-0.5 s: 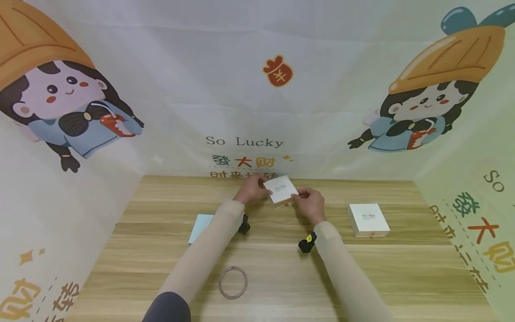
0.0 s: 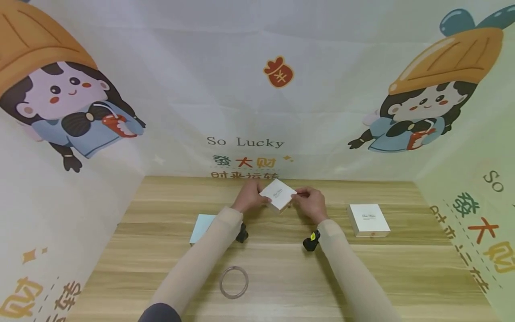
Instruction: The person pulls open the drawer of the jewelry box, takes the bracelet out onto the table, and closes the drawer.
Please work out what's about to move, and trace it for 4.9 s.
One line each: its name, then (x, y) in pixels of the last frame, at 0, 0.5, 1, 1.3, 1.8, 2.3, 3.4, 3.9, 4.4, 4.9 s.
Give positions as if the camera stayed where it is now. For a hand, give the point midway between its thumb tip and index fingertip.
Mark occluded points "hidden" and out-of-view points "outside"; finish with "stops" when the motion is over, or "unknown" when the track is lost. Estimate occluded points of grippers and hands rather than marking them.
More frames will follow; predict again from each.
left hand: (260, 196) (257, 201) (257, 207) (258, 208) (262, 196) (272, 198) stops
right hand: (286, 191) (283, 191) (279, 190) (279, 190) (287, 188) (285, 199) (283, 201) (285, 202) stops

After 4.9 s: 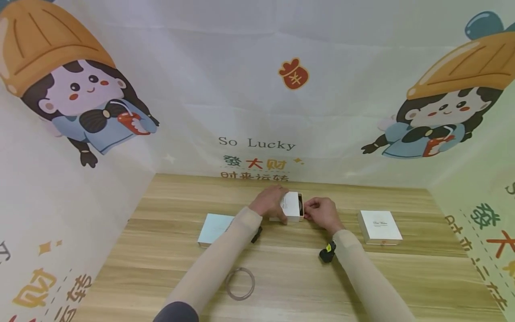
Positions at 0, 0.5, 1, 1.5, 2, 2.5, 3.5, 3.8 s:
right hand: (296, 204) (297, 204) (299, 205) (300, 204) (302, 204) (305, 205) (311, 204) (313, 205)

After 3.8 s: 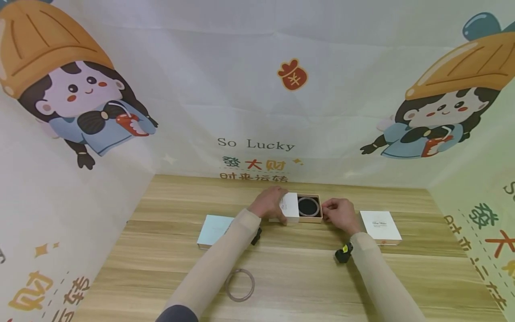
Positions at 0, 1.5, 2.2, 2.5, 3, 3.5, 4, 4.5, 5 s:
right hand: (313, 205) (315, 204) (311, 199) (302, 201) (295, 202) stops

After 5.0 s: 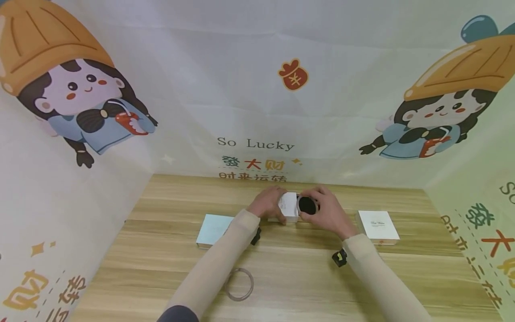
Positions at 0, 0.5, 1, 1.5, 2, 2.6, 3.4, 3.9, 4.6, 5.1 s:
pinkish bangle bracelet: (307, 206) (301, 230) (291, 255) (292, 262) stops
right hand: (291, 201) (285, 221) (276, 248) (277, 258) (276, 257) (282, 228) (313, 191) (317, 196) (314, 204) (313, 204)

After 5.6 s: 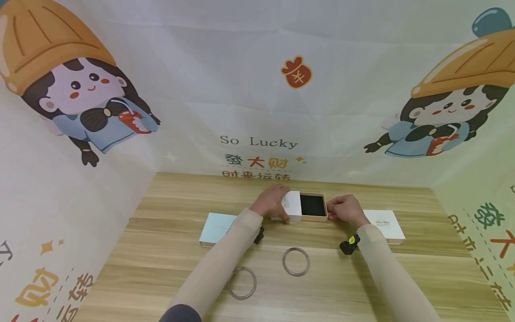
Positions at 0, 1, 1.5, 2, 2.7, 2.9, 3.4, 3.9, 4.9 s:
left hand: (282, 202) (282, 201) (282, 201) (282, 201) (282, 201) (282, 201) (282, 201) (274, 187) (268, 204)
right hand: (316, 202) (310, 202) (306, 203) (303, 203) (295, 202) (293, 202) (293, 201) (295, 194) (288, 194)

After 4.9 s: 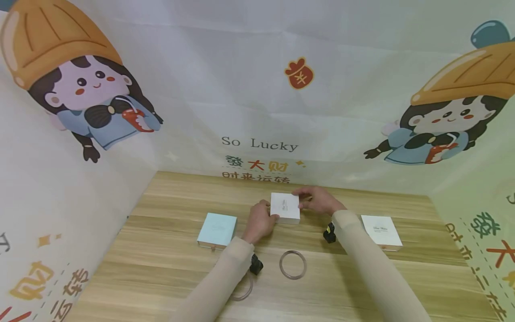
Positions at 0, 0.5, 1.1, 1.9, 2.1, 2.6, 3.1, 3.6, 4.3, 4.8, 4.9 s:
left hand: (267, 207) (267, 205) (266, 201) (269, 192) (270, 191) (270, 190) (270, 190) (274, 187) (307, 189) (334, 201) (338, 203)
right hand: (287, 197) (288, 199) (293, 203) (294, 210) (293, 211) (292, 211) (292, 210) (303, 203) (354, 212) (384, 230) (384, 231)

